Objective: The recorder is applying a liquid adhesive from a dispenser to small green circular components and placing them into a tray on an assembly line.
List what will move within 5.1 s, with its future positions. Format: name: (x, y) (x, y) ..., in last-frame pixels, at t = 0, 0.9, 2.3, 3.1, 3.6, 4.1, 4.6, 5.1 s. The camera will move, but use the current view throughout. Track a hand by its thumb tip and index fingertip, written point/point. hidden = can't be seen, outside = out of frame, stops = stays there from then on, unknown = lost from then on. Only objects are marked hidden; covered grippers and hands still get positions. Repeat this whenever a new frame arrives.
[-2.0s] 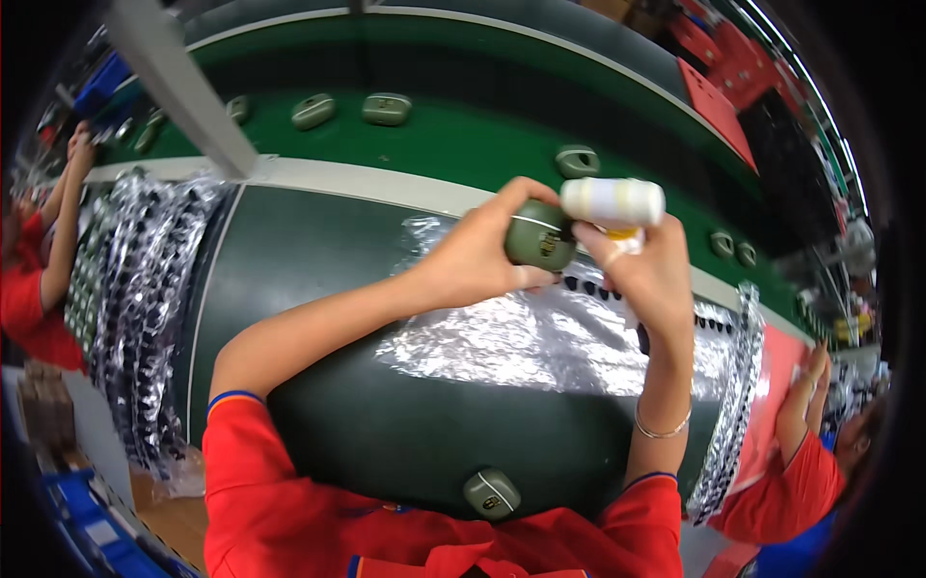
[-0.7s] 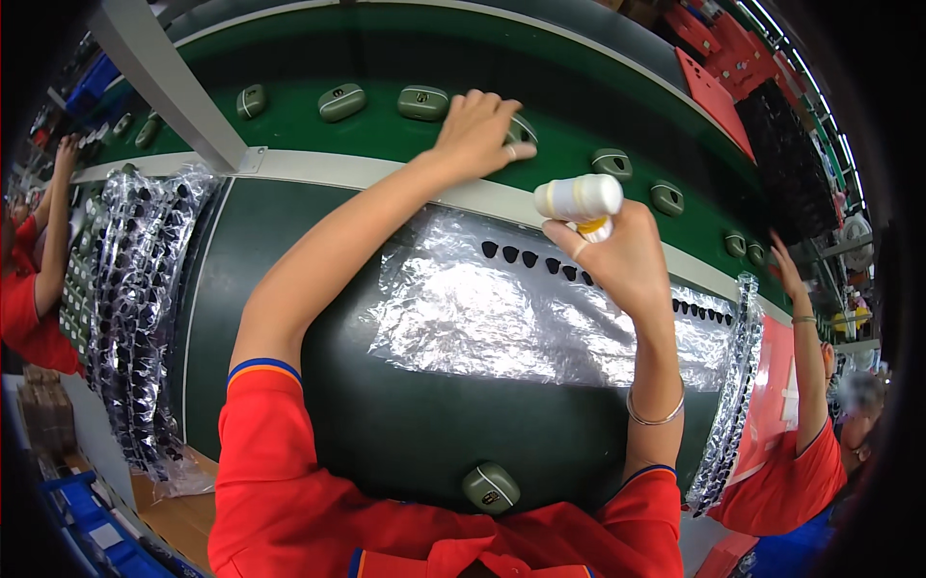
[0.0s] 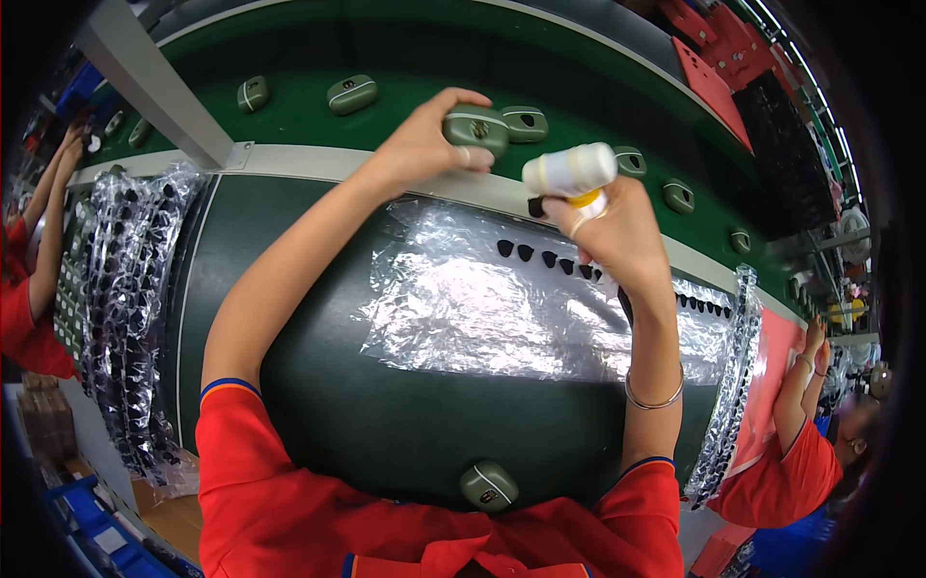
white mallet with yellow and black handle: (572, 173) (614, 170) (631, 166) (662, 174) (528, 211) (527, 208) (548, 188) (584, 189)
green earbud case: (476, 133) (555, 192) (725, 213) stops
green earbud case: (352, 95) (352, 95) (562, 200) (563, 177) (463, 123) (500, 129) (577, 146) (577, 146)
small black insert: (535, 207) (545, 191) (518, 124) (518, 124) (518, 124) hidden hidden hidden
small black insert: (505, 249) (505, 249) (586, 190) (567, 183) (465, 119) hidden hidden hidden
small black insert: (525, 253) (525, 253) (525, 253) (525, 253) (519, 258) (522, 243) (541, 234) (562, 223)
left hand: (488, 159)/(487, 107) (552, 214)/(552, 164) (572, 238)/(570, 179) (571, 208)/(572, 154) (470, 135)/(449, 94) unknown
right hand: (546, 207)/(548, 190) (582, 195)/(609, 144) (597, 183)/(603, 167) (617, 189)/(655, 134) (512, 245)/(537, 232) (538, 235)/(536, 217) (541, 230)/(537, 207) (574, 223)/(574, 200)

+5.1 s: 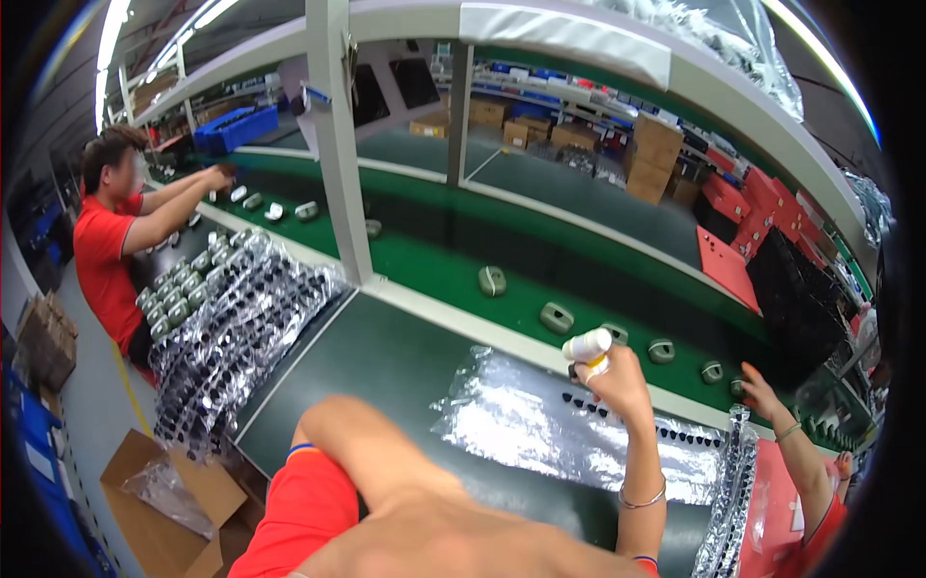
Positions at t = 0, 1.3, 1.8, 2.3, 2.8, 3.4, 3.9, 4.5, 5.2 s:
white mallet with yellow and black handle: (587, 348) (615, 341) (603, 342) (594, 348) (597, 337) (596, 360) (603, 341) (587, 346) (601, 355)
green earbud case: (492, 280) (517, 294) (559, 360) (559, 355) (560, 341) (589, 323) stops
green earbud case: hidden (406, 252) (406, 252) (406, 252) (406, 252) (470, 278) (553, 313) (562, 325) (544, 300)
small black insert: (573, 371) (595, 359) (582, 361) (567, 363) (578, 341) (590, 318) stops
small black insert: hidden (567, 386) (567, 386) (567, 386) (567, 386) (570, 367) (572, 351) hidden hidden
left hand: outside (530, 305)/(517, 271) (564, 382)/(574, 341) (571, 377)/(579, 348) (573, 359)/(579, 332) (453, 277)/(432, 240) (551, 366)/(565, 322) (568, 377)/(575, 346) (543, 323)/(540, 289)
right hand: (579, 368)/(582, 357) (601, 356)/(606, 348) (581, 353)/(591, 335) (577, 360)/(592, 334) (581, 351)/(597, 334) (585, 387)/(591, 379) (579, 356)/(587, 343) (574, 359)/(590, 337) (584, 370)/(595, 357)

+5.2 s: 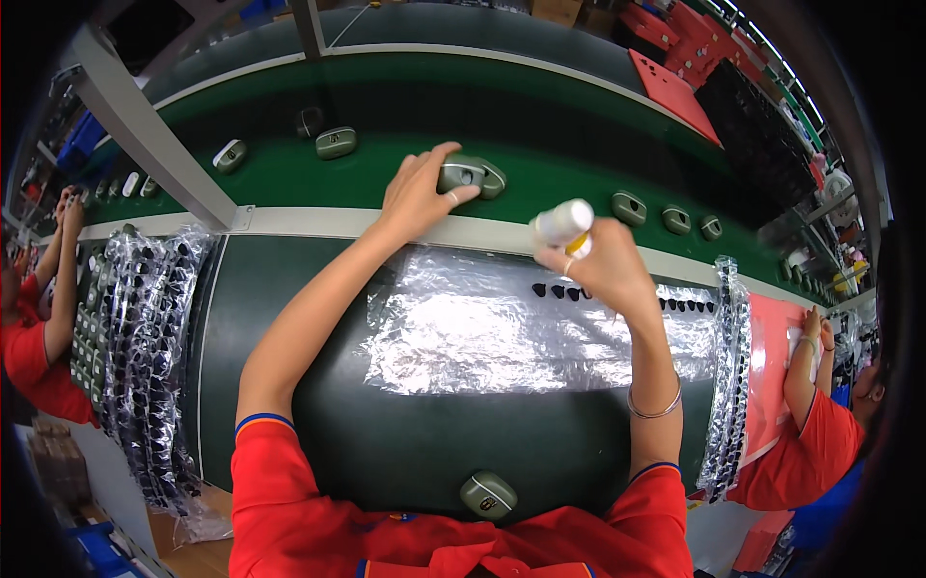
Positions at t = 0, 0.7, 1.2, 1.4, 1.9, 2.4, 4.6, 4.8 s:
white mallet with yellow and black handle: (563, 224) (572, 241) (575, 260) (581, 256) (559, 253) (585, 250) (625, 244) (610, 244)
green earbud case: (460, 176) (505, 192) stops
green earbud case: (336, 142) (407, 149) (555, 272) (556, 268) (532, 253) (641, 204) stops
green earbud case: (308, 121) (308, 121) (308, 121) (308, 121) (308, 121) hidden (518, 200) (445, 171)
small black insert: (540, 289) (546, 268) (541, 282) (545, 278) (479, 203) (436, 159) stops
left hand: (471, 190)/(455, 146) (420, 170)/(402, 132) (553, 310)/(557, 245) (560, 309)/(563, 250) (541, 290)/(538, 239) (415, 117)/(377, 94) (525, 218)/(514, 173) (443, 176)/(426, 142)
right hand: (544, 251)/(554, 226) (555, 271)/(558, 253) (562, 281)/(570, 250) (562, 283)/(573, 247) (554, 281)/(561, 244) (577, 278)/(589, 263) (594, 263)/(607, 225) (585, 269)/(595, 251)

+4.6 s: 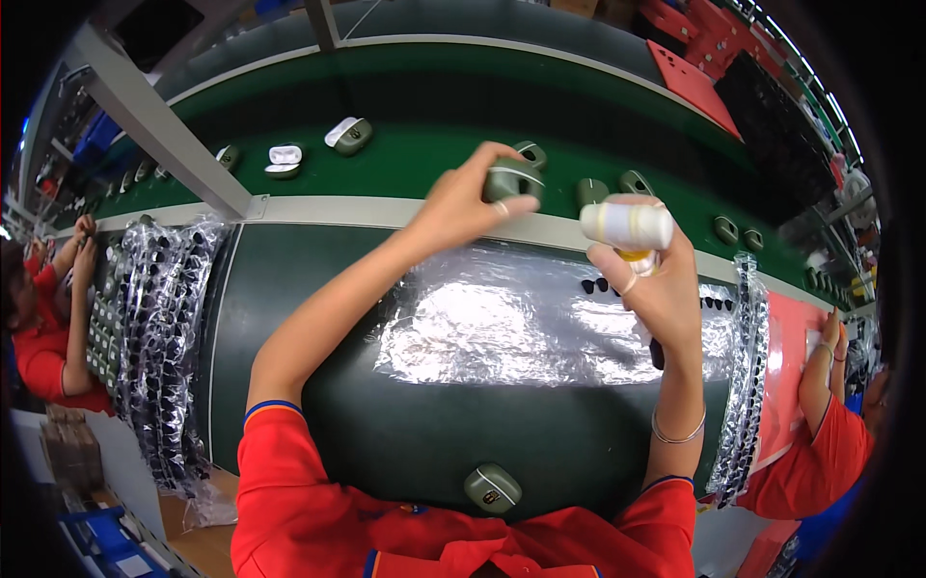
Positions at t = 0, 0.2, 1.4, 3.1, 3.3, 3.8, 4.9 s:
white mallet with yellow and black handle: (627, 227) (614, 229) (590, 240) (605, 249) (623, 248) (605, 264) (629, 261)
green earbud case: (514, 184) (445, 159) (647, 199) stops
green earbud case: (349, 136) (349, 136) (549, 253) (580, 182) stops
green earbud case: (284, 160) (284, 160) (284, 160) (424, 154) (536, 244) (574, 283) (501, 187)
small black insert: (587, 286) (587, 286) (557, 264) (467, 157) (467, 157) (467, 157) hidden
small black insert: hidden hidden hidden hidden (600, 269) (580, 288) hidden
left hand: (525, 203)/(514, 158) (445, 164)/(428, 130) (562, 295)/(564, 227) (422, 132)/(429, 133) (519, 204)/(509, 208) (553, 320)/(553, 254) (510, 208)/(491, 167)
right hand: (595, 248)/(608, 207) (588, 254)/(600, 236) (564, 262)/(579, 228) (605, 281)/(616, 269) (603, 274)/(607, 254) (579, 294)/(584, 263) (602, 285)/(616, 244)

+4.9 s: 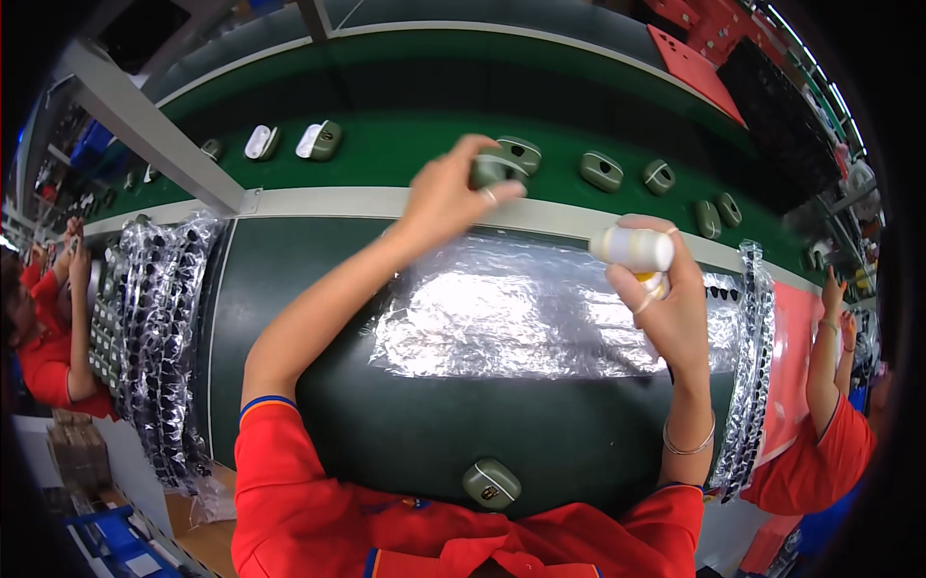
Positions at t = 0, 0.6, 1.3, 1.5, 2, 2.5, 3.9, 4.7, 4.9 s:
white mallet with yellow and black handle: (634, 250) (621, 244) (602, 270) (593, 279) (603, 260) (650, 238) (580, 278) (590, 286) (591, 277)
green earbud case: (498, 173) (495, 152) stops
green earbud case: (320, 140) (339, 130) (568, 282) (561, 280) (543, 241) (530, 162) stops
green earbud case: (262, 142) (262, 142) (262, 142) (262, 142) (262, 142) hidden (564, 280) (555, 284) (549, 275)
small black insert: hidden hidden (576, 295) (571, 297) (552, 248) (530, 156) stops
small black insert: hidden hidden hidden hidden hidden (627, 277) (546, 297) (554, 303) (551, 290)
left hand: (511, 195)/(490, 153) (354, 141)/(330, 116) (570, 322)/(575, 254) (564, 317)/(572, 257) (553, 274)/(554, 221) (362, 125)/(324, 95) (559, 317)/(562, 260) (563, 321)/(567, 264) (560, 313)/(563, 259)
right hand: (606, 275)/(621, 233) (621, 270)/(633, 256) (578, 296)/(591, 259) (572, 302)/(592, 254) (586, 287)/(602, 242) (635, 264)/(650, 249) (572, 301)/(590, 247) (570, 305)/(577, 286) (568, 306)/(584, 267)

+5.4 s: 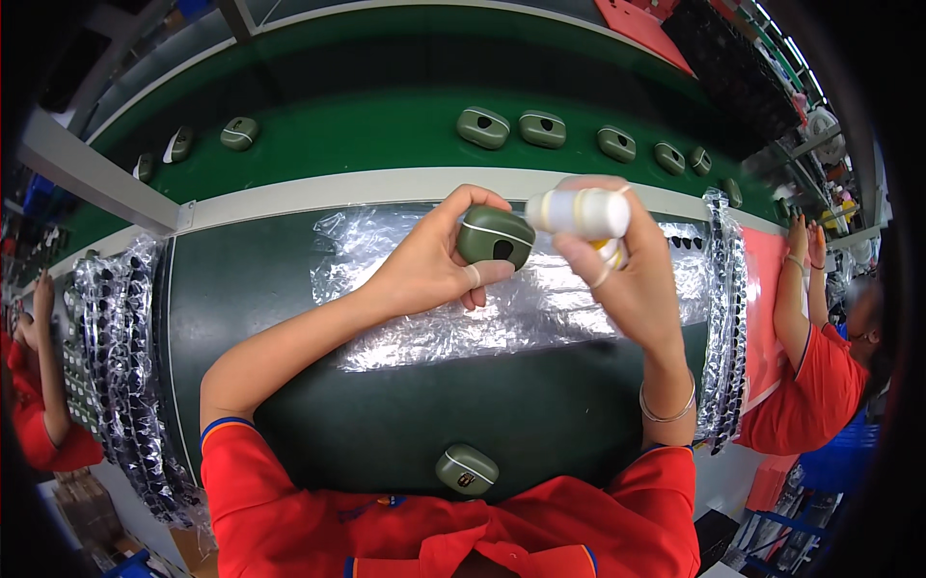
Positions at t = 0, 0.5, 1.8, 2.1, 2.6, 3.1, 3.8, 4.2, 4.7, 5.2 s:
white mallet with yellow and black handle: (579, 214) (608, 200) (558, 233) (562, 224) (629, 190) (632, 198) (552, 221) (539, 229) (562, 210) (649, 188)
green earbud case: (495, 240) (381, 119) (444, 117) stops
green earbud case: (239, 133) (239, 133) (509, 250) (500, 238) (439, 158) (398, 122) stops
green earbud case: (178, 144) (178, 144) (178, 144) (178, 144) (178, 144) (274, 162) (505, 234) (496, 238) (474, 199) (351, 119)
small black insert: (502, 250) hidden (445, 111) (445, 111) (445, 111) hidden hidden hidden hidden hidden
small black insert: hidden hidden (531, 262) (520, 249) (451, 164) (404, 113) stops
small black insert: hidden hidden hidden hidden hidden (625, 230) (515, 249) (506, 253) (486, 207) (349, 115)
left hand: (514, 275)/(504, 216) (394, 123)/(366, 99) (529, 290)/(533, 223) (527, 272)/(529, 215) (457, 176)/(440, 138) (294, 100)/(242, 87) (525, 279)/(528, 203) (523, 279)/(525, 216) (487, 222)/(478, 177) (274, 108)/(228, 93)
right hand: (550, 250)/(565, 201) (600, 233)/(610, 219) (543, 262)/(551, 225) (549, 262)/(568, 201) (595, 217)/(609, 185) (629, 230)/(631, 219) (541, 245)/(548, 209) (532, 254)/(543, 210) (549, 239)/(557, 196) (635, 212)/(643, 202)

